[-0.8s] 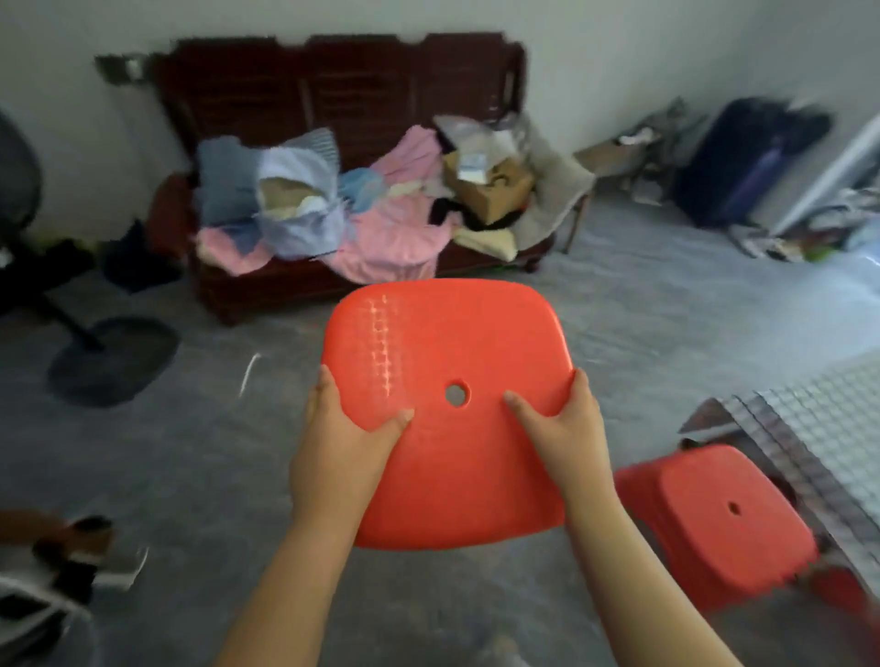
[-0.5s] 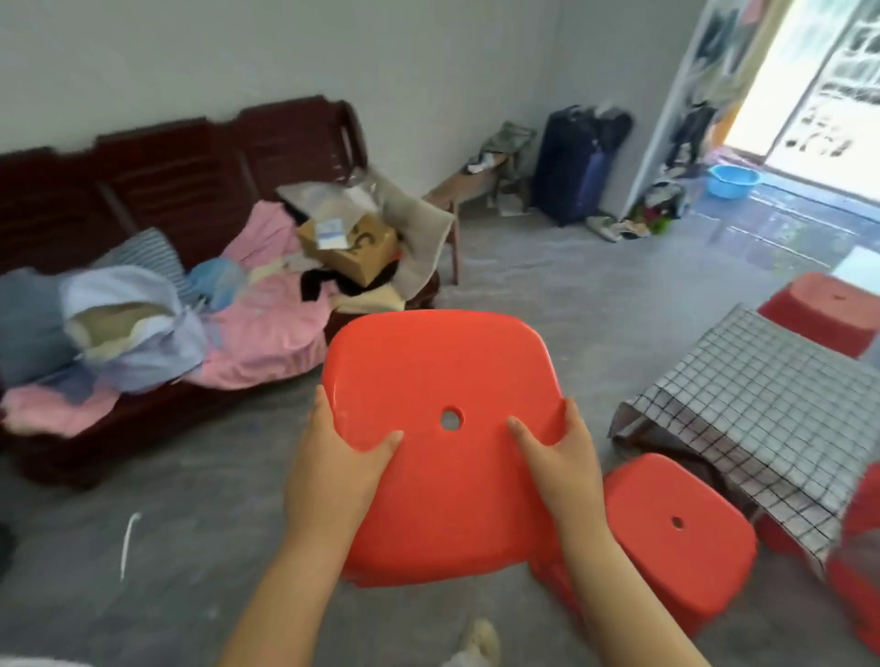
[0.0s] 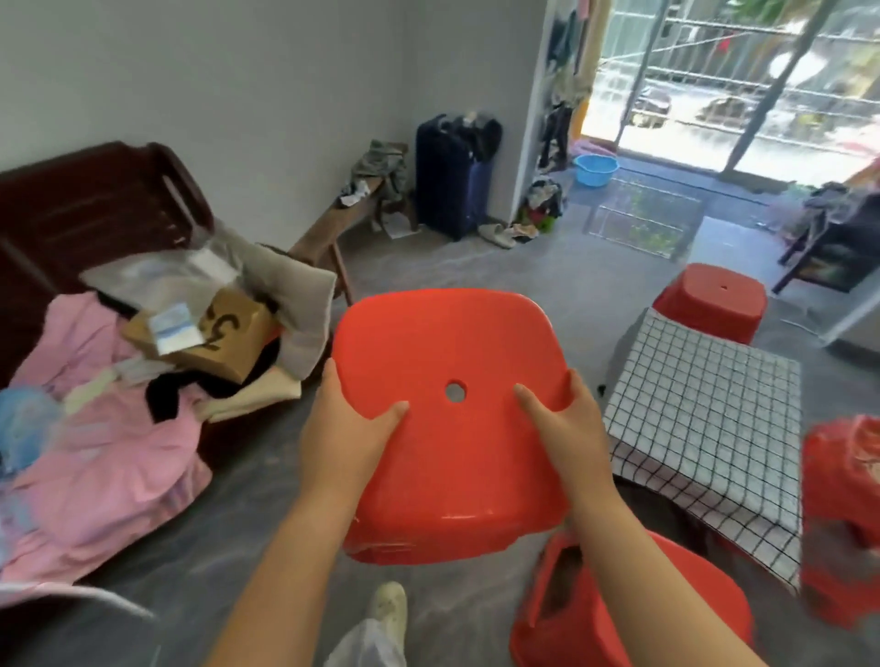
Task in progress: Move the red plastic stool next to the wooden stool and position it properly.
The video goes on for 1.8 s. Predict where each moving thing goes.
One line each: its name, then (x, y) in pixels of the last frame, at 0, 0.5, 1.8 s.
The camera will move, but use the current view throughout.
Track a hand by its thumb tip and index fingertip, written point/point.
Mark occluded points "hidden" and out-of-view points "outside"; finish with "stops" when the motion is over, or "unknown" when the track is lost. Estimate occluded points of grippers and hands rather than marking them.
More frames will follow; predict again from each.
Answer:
red plastic stool: (452, 417) (532, 276) (541, 310)
left hand: (407, 400)/(344, 351) (509, 255)/(480, 222) (521, 306)/(515, 299)
right hand: (515, 383)/(543, 365) (588, 267)/(602, 268) (569, 320)/(577, 328)

